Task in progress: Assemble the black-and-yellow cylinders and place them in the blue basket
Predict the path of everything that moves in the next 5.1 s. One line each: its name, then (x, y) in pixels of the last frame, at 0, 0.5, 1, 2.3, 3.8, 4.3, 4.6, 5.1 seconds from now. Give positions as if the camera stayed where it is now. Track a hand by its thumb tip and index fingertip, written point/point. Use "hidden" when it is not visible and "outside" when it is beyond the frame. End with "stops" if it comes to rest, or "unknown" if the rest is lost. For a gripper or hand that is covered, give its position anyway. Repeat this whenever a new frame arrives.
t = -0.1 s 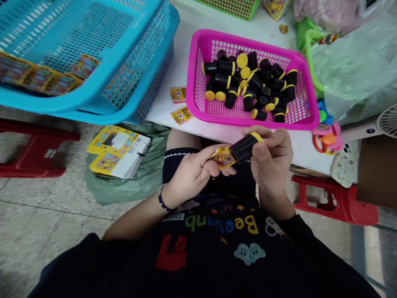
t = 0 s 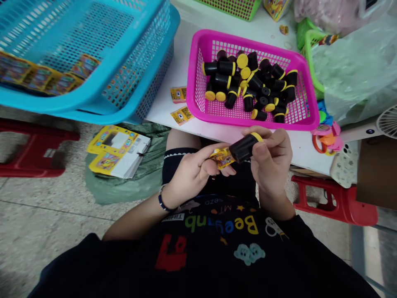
black cylinder with yellow cap: (246, 147) (238, 151) (235, 156) (223, 157) (219, 158) (223, 159) (218, 156) (214, 161)
yellow printed label sleeve: (223, 157) (218, 157) (209, 163) (209, 166) (214, 164) (214, 163) (214, 163) hidden
left hand: (223, 158)/(233, 147) (232, 167)/(229, 145) (237, 172)/(228, 152) (225, 172)/(223, 129) (225, 164)/(216, 124) (223, 160)/(218, 127) (227, 161)/(217, 124) (230, 170)/(229, 134)
right hand: (255, 145)/(262, 149) (241, 150)/(256, 152) (234, 162)/(251, 161) (227, 167)/(239, 171) (223, 164)/(219, 146) (215, 171)/(213, 155) (219, 167)/(211, 144) (214, 174)/(206, 159)

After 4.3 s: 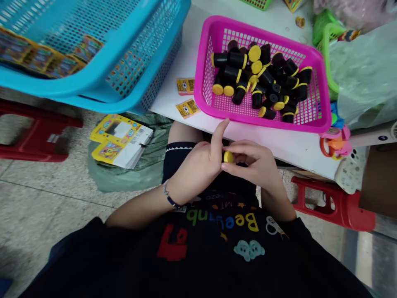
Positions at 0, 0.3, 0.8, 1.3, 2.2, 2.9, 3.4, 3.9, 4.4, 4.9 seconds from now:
black cylinder with yellow cap: (228, 156) (223, 154) (219, 159) (220, 162) (217, 173) (190, 154) outside (62, 29) hidden hidden
yellow printed label sleeve: (219, 160) (219, 160) hidden hidden hidden (185, 157) outside (64, 36) hidden hidden
yellow printed label sleeve: hidden hidden hidden hidden hidden hidden hidden hidden (195, 107) (188, 113)
left hand: (227, 158)/(225, 123) (232, 160)/(224, 120) (235, 169)/(236, 131) (243, 172)/(233, 121) (237, 203)/(265, 144) (203, 167)/(199, 158) (71, 33)/outside (102, 46)/(72, 32) (200, 165)/(209, 163) (185, 132)/(199, 122)
right hand: (219, 169)/(218, 152) (225, 166)/(217, 141) (218, 172)/(212, 157) (218, 175)/(210, 175) (224, 186)/(209, 188) (232, 177)/(227, 184) (241, 177)/(235, 181) (240, 185)/(235, 189) (265, 108)/(264, 101) (267, 117)/(261, 111)

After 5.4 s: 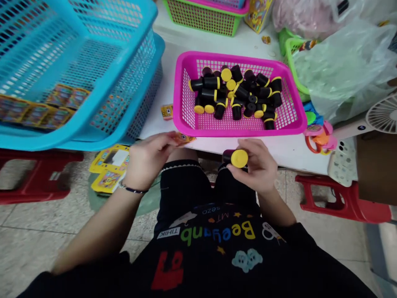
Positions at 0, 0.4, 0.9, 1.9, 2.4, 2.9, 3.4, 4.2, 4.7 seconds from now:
black cylinder with yellow cap: (236, 158) (239, 164) (240, 165) (230, 170) (228, 174) (221, 180) (217, 173) (217, 178) (212, 167)
yellow printed label sleeve: (180, 139) (215, 174) (221, 182) (218, 176) (216, 181) (203, 187) (206, 175) (207, 180) hidden
left hand: (179, 145)/(180, 147) (218, 173)/(210, 174) (221, 175)/(212, 188) (218, 181)/(223, 168) (219, 185)/(224, 177) (225, 192)/(220, 183) (224, 178)/(222, 165) (225, 185)/(223, 155) (224, 173)/(210, 147)
right hand: (230, 163)/(234, 143) (234, 168)/(235, 150) (240, 168)/(245, 151) (233, 169)/(232, 158) (229, 175)/(232, 164) (219, 189)/(221, 169) (213, 186)/(220, 167) (221, 183)/(214, 170) (215, 177)/(208, 161)

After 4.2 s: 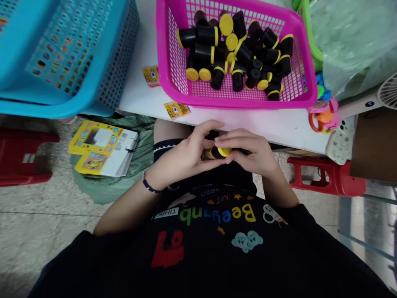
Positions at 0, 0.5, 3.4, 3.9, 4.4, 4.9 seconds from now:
black cylinder with yellow cap: (220, 151) (215, 138) hidden hidden outside outside
yellow printed label sleeve: (208, 154) hidden hidden hidden outside outside
left hand: (226, 161)/(224, 128) (226, 148)/(208, 119) unknown
right hand: (222, 159)/(214, 144) (215, 154)/(208, 133) (235, 147)/(226, 140) (231, 148)/(220, 142) (262, 105)/(259, 93) (240, 62)/(245, 63)

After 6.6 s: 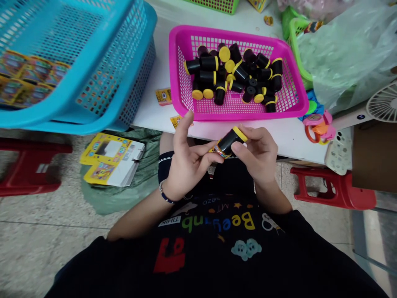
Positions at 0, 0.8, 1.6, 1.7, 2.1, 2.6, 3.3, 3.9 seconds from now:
black cylinder with yellow cap: (231, 141) (236, 137) (231, 142) (231, 145) (226, 155) (223, 154) (213, 156) (213, 165)
yellow printed label sleeve: (218, 151) (223, 150) (219, 148) (219, 151) (215, 159) (220, 159) (210, 162) hidden
left hand: (220, 156)/(191, 108) (224, 161)/(203, 124) (218, 151)/(193, 110) (221, 153)/(197, 109) (230, 166)/(208, 117) (222, 159)/(215, 120) (234, 167)/(234, 131) (238, 179)/(242, 130)
right hand: (231, 146)/(237, 131) (239, 137)/(241, 134) (229, 147)/(239, 143) (228, 152)/(237, 146) (228, 164)/(231, 159) (235, 166)/(221, 147) (212, 168)/(211, 157) (218, 180)/(209, 173)

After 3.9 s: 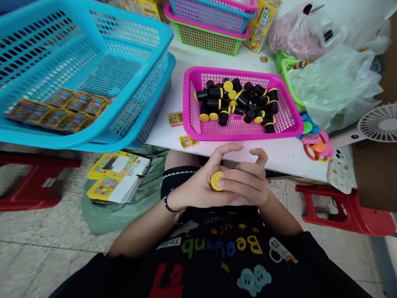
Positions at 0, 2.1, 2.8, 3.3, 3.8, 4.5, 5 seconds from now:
black cylinder with yellow cap: (269, 126) (269, 126) (269, 126) (269, 126) (267, 125) (262, 164) (246, 167)
yellow printed label sleeve: (189, 142) (189, 142) (189, 142) (189, 142) (189, 142) (189, 146) (217, 169)
right hand: (221, 196)/(213, 190) (258, 162)/(256, 157) (250, 170)/(242, 168) (271, 149)/(262, 146) (260, 124)/(263, 120) (257, 166)/(261, 162) (245, 171)/(249, 163)

